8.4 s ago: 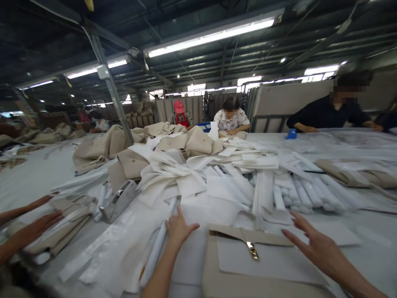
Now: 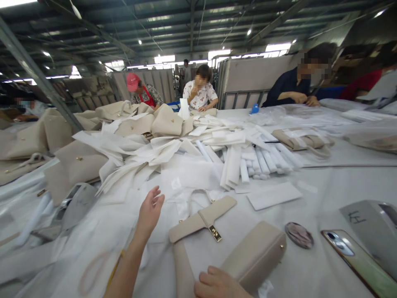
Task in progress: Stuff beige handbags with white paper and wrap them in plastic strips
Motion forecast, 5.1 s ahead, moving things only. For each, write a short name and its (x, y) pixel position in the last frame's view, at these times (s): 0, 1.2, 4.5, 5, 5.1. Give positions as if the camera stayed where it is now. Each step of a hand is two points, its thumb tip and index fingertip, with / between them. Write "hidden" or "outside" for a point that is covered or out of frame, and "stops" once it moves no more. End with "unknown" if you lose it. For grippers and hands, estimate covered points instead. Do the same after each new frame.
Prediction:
beige handbag with gold clasp: hidden (219, 255) (221, 269) (220, 259) (220, 256)
left hand: (164, 194)/(159, 187) outside unknown

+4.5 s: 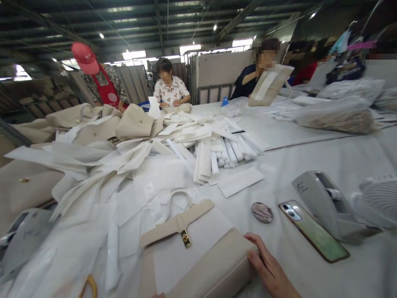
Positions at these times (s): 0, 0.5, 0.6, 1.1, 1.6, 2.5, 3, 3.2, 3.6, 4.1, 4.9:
beige handbag with gold clasp: (195, 261) (196, 250) (196, 248) (196, 248) (200, 249) (204, 267) (196, 278) (193, 274) (192, 267) (190, 266) (194, 276)

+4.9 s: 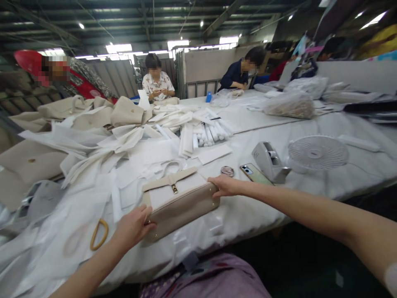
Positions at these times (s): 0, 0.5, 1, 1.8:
left hand: (152, 221)/(149, 220) (159, 220)/(165, 206) (160, 214)/(175, 201) (170, 204)/(177, 193)
right hand: (215, 197)/(211, 188) (213, 195)/(205, 190) (206, 194)/(196, 192) unknown

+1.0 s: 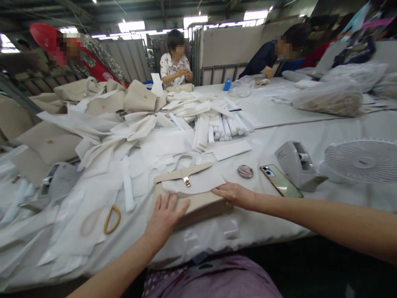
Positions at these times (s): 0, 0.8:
left hand: (172, 212)/(189, 200) (184, 203)/(191, 192)

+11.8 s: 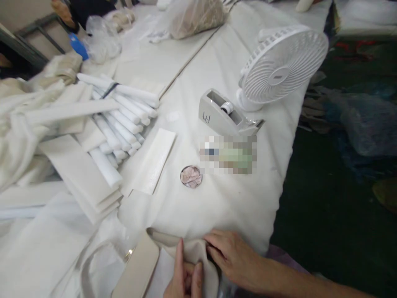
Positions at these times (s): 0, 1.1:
beige handbag with gold clasp: (164, 269) outside
left hand: (196, 263)/(177, 238) outside
right hand: (209, 246)/(207, 253) (209, 295)/(202, 271)

